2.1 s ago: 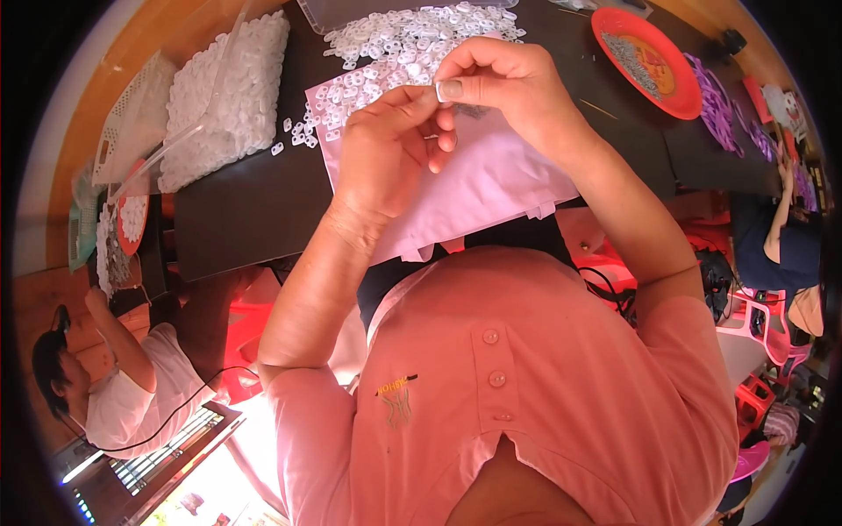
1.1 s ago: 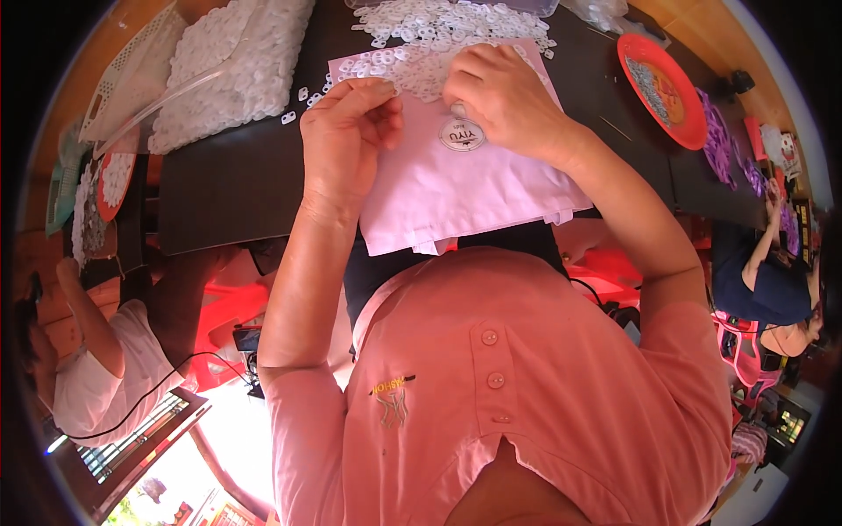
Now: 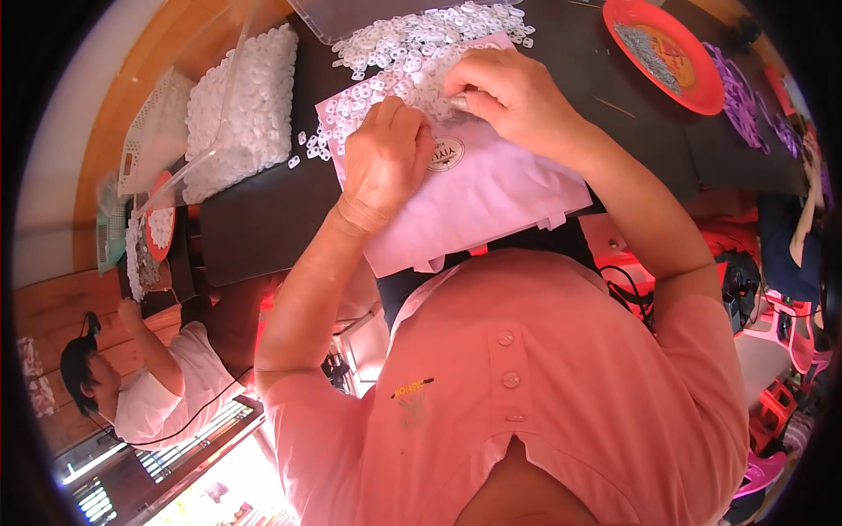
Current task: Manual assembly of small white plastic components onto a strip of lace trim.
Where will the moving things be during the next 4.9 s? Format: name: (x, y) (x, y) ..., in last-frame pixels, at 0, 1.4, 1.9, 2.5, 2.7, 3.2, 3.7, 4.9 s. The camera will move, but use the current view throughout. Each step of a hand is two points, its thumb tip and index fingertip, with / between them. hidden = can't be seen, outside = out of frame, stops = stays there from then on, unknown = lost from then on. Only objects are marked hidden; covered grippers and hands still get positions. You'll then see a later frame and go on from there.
left hand: (422, 130)/(420, 126) (422, 123)/(431, 134) (407, 143)/(403, 134) (399, 147)/(392, 143) (404, 154)/(403, 148) (460, 130)/(458, 126) (458, 132)/(453, 131) (407, 149)/(396, 139)
right hand: (464, 93)/(457, 86) (448, 120)/(447, 114) (482, 116)/(472, 111) (482, 112)/(473, 110) (485, 102)/(475, 100) (483, 73)/(483, 72) (483, 77)/(474, 76) (462, 80)/(459, 80)

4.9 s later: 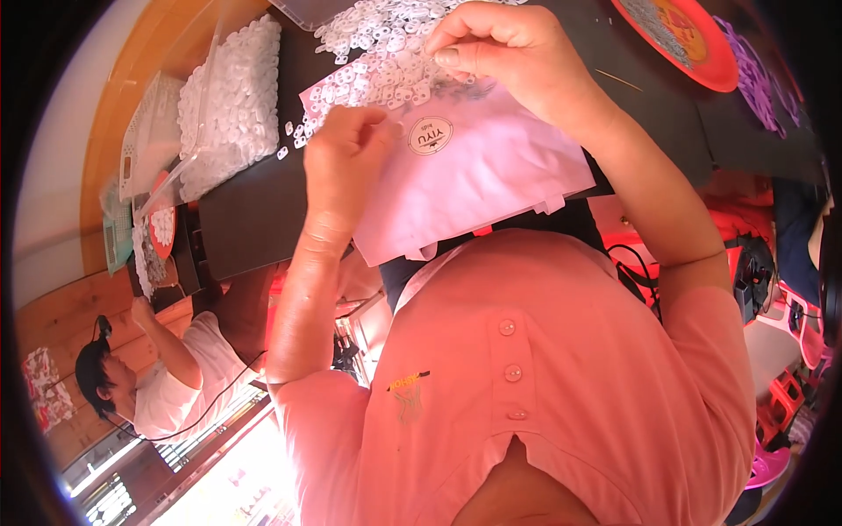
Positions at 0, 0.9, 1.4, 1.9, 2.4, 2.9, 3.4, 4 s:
small white plastic insert: hidden (440, 23) (428, 65) (428, 80) (425, 83) (425, 83) (384, 68) (393, 56)
left hand: (395, 131)/(383, 122) (437, 28)/(426, 33) (424, 77)/(412, 77) (429, 89)/(421, 76) (428, 94)/(417, 82) (426, 97)/(420, 85) (381, 75)/(385, 70) (384, 61)/(389, 57)
right hand: (442, 55)/(439, 56) (452, 16)/(444, 13) (434, 58)/(430, 49) (439, 81)/(432, 69) (438, 85)/(427, 71) (435, 86)/(420, 71) (427, 55)/(418, 45) (421, 48)/(418, 40)

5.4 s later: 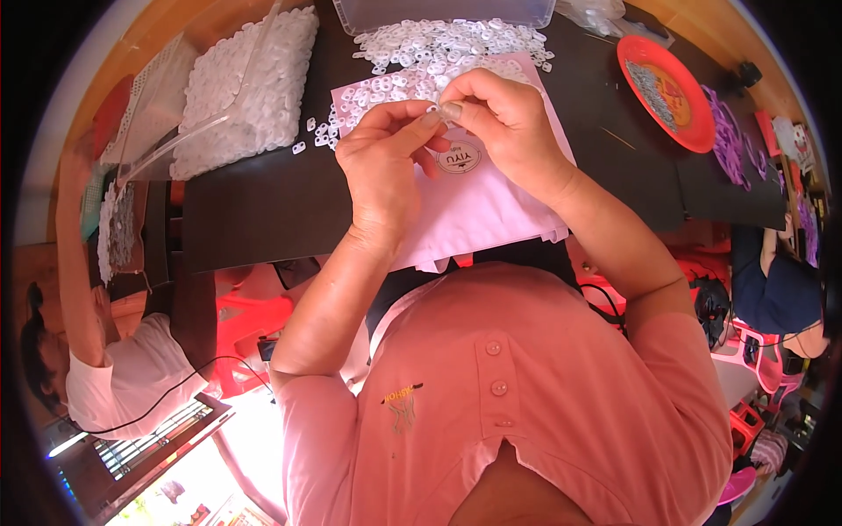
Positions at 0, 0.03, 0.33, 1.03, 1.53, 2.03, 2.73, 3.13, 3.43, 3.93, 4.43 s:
white oval two-hole plastic shell: hidden hidden hidden (388, 86) (436, 85) (473, 95) (478, 96) (499, 70) (496, 75) (491, 78) (489, 84)
small white plastic insert: (434, 109) (433, 110) (435, 114) (432, 128) (420, 123) (426, 98) (462, 69) (474, 86) (477, 86) (475, 89) (485, 81)
left hand: (429, 113)/(428, 112) (430, 114)/(429, 113) (433, 120)/(431, 124) (434, 132)/(435, 138) (416, 130)/(419, 133) (419, 100)/(426, 103) (453, 70)/(457, 70) (472, 90)/(471, 91) (475, 93)/(473, 95) (476, 95)/(474, 97) (490, 103)/(477, 76)
right hand: (460, 106)/(452, 104) (460, 107)/(452, 105) (459, 111)/(450, 109) (395, 74)/(392, 69) (444, 89)/(439, 81) (484, 104)/(473, 89) (489, 101)/(484, 93) (513, 72)/(501, 63) (508, 78)/(501, 67) stops

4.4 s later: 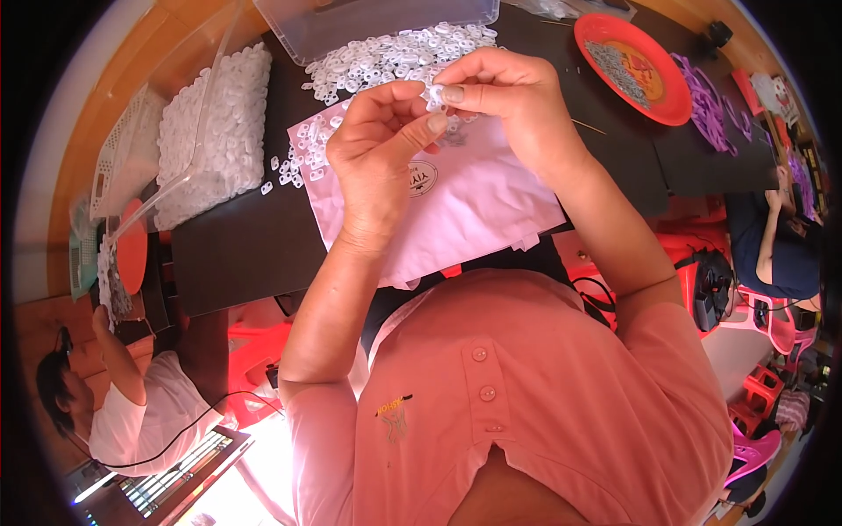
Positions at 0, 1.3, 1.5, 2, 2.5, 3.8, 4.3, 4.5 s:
white oval two-hole plastic shell: (434, 96) (436, 118) (433, 122) (438, 117) (511, 70) (528, 77) (525, 77) (521, 78)
left hand: (437, 117)/(421, 90) (449, 134)/(432, 109) (445, 134)/(428, 105) (451, 135)/(430, 106) (447, 127)/(434, 106) (471, 148)/(464, 133) stops
right hand: (452, 91)/(443, 82) (444, 106)/(444, 123) (443, 110)/(445, 128) (449, 100)/(449, 119) (517, 71)/(522, 69) (527, 77)/(542, 73) (526, 79)/(540, 73) (517, 81)/(537, 83)

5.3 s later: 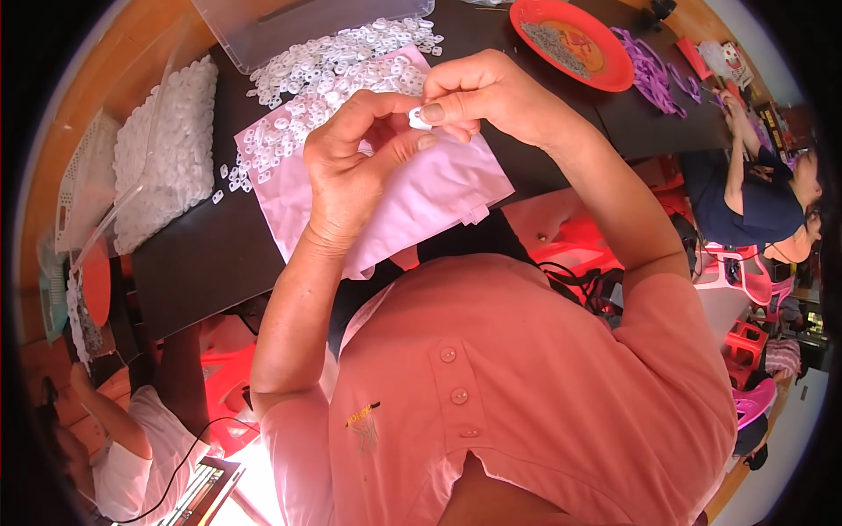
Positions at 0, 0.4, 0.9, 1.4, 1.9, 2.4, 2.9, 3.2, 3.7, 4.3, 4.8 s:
white oval two-hole plastic shell: (418, 118) (416, 123) (119, 109) hidden hidden hidden hidden hidden hidden hidden hidden
small white plastic insert: hidden hidden hidden hidden (342, 134) (347, 129) (370, 135) hidden hidden hidden hidden
left hand: (430, 139)/(416, 111) (429, 142)/(410, 117) (112, 123)/(97, 121) (324, 157)/(321, 154) (326, 138)/(336, 143) (333, 139)/(338, 147) (334, 156)/(333, 148) (343, 156)/(341, 146) (333, 151)/(330, 145) (306, 145)/(308, 136) (351, 149)/(345, 146)
right hand: (423, 119)/(439, 129) (420, 110)/(425, 125) (364, 69)/(372, 84) (361, 95)/(368, 106) (356, 131)/(348, 121) (359, 119)/(353, 116) (375, 135)/(369, 131) (430, 191)/(398, 186) (500, 424)/(447, 434) (538, 519)/outside (367, 60)/(363, 64)

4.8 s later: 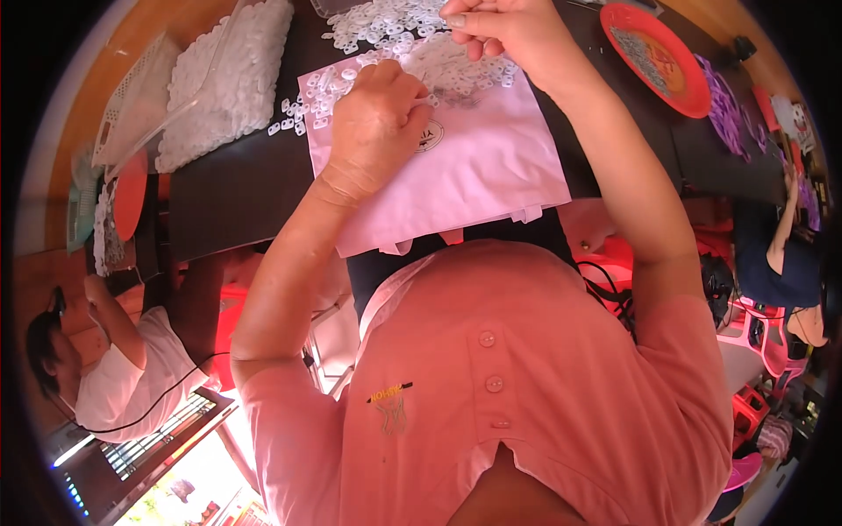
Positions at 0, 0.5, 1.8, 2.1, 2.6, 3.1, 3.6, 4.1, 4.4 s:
small white plastic insert: hidden (420, 82) (404, 93) (412, 99) (401, 68) (392, 49) (404, 56) (404, 58) (399, 62)
left hand: (421, 107)/(417, 102) (414, 81)/(414, 83) (399, 98)/(402, 90) (410, 105)/(410, 98) (383, 65)/(394, 67) (382, 49)/(391, 50) (396, 59)/(401, 57) (394, 60)/(399, 60) (393, 63)/(395, 61)
right hand: (454, 23)/(450, 25) (459, 53)/(452, 47) (493, 94)/(487, 89) (493, 97)/(484, 96) (452, 97)/(447, 89) (405, 58)/(405, 52) (414, 44)/(410, 41) (412, 49)/(410, 47) (410, 56)/(409, 58)

